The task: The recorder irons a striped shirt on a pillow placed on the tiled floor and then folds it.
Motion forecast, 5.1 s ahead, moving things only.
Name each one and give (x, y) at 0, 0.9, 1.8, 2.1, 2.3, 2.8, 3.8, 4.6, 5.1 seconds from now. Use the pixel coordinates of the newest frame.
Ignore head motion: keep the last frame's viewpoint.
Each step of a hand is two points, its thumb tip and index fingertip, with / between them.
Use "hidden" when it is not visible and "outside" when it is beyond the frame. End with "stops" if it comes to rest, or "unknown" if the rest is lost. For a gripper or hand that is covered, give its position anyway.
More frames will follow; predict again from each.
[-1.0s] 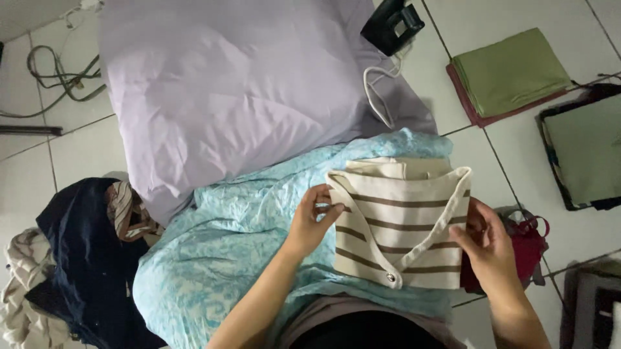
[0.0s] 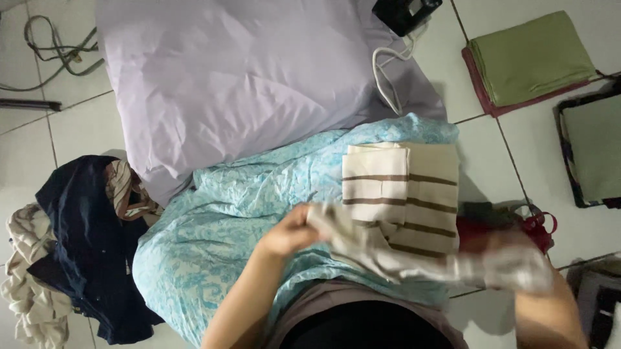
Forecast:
cream shirt with brown stripes: (406, 221) (402, 248) (398, 245) (400, 248) (402, 249) (407, 201) (420, 210) (413, 216) (412, 213)
left hand: (322, 228)/(333, 221) (322, 338)/(345, 341) (330, 304)/(351, 302) (331, 308)/(354, 306) (331, 304)/(354, 303) (347, 159)/(354, 155) (364, 232)/(352, 207) (358, 206)/(354, 194) (359, 198)/(344, 179)
right hand: (488, 258)/(472, 237) (403, 256)/(375, 253) (429, 280)/(407, 261) (446, 298)/(412, 283) (438, 307)/(393, 285) (458, 272)/(451, 246) (463, 264)/(470, 245) (465, 230)/(491, 208) (454, 218)/(469, 191)

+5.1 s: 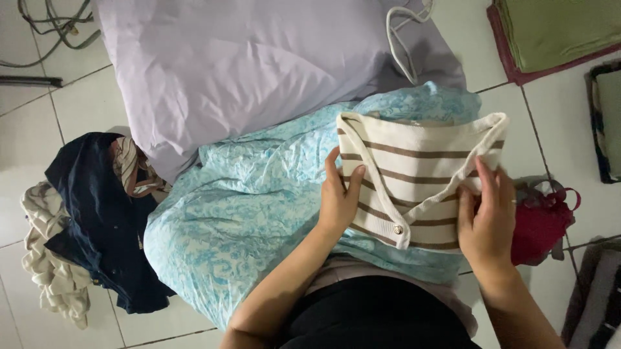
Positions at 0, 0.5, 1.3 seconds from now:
cream shirt with brown stripes: (417, 182) (405, 178) (541, 147)
left hand: (360, 168)/(343, 147) (358, 179)/(354, 165) (492, 137)/(511, 66)
right hand: (464, 187)/(483, 157) (466, 177)/(454, 165) (572, 198)/(563, 170)

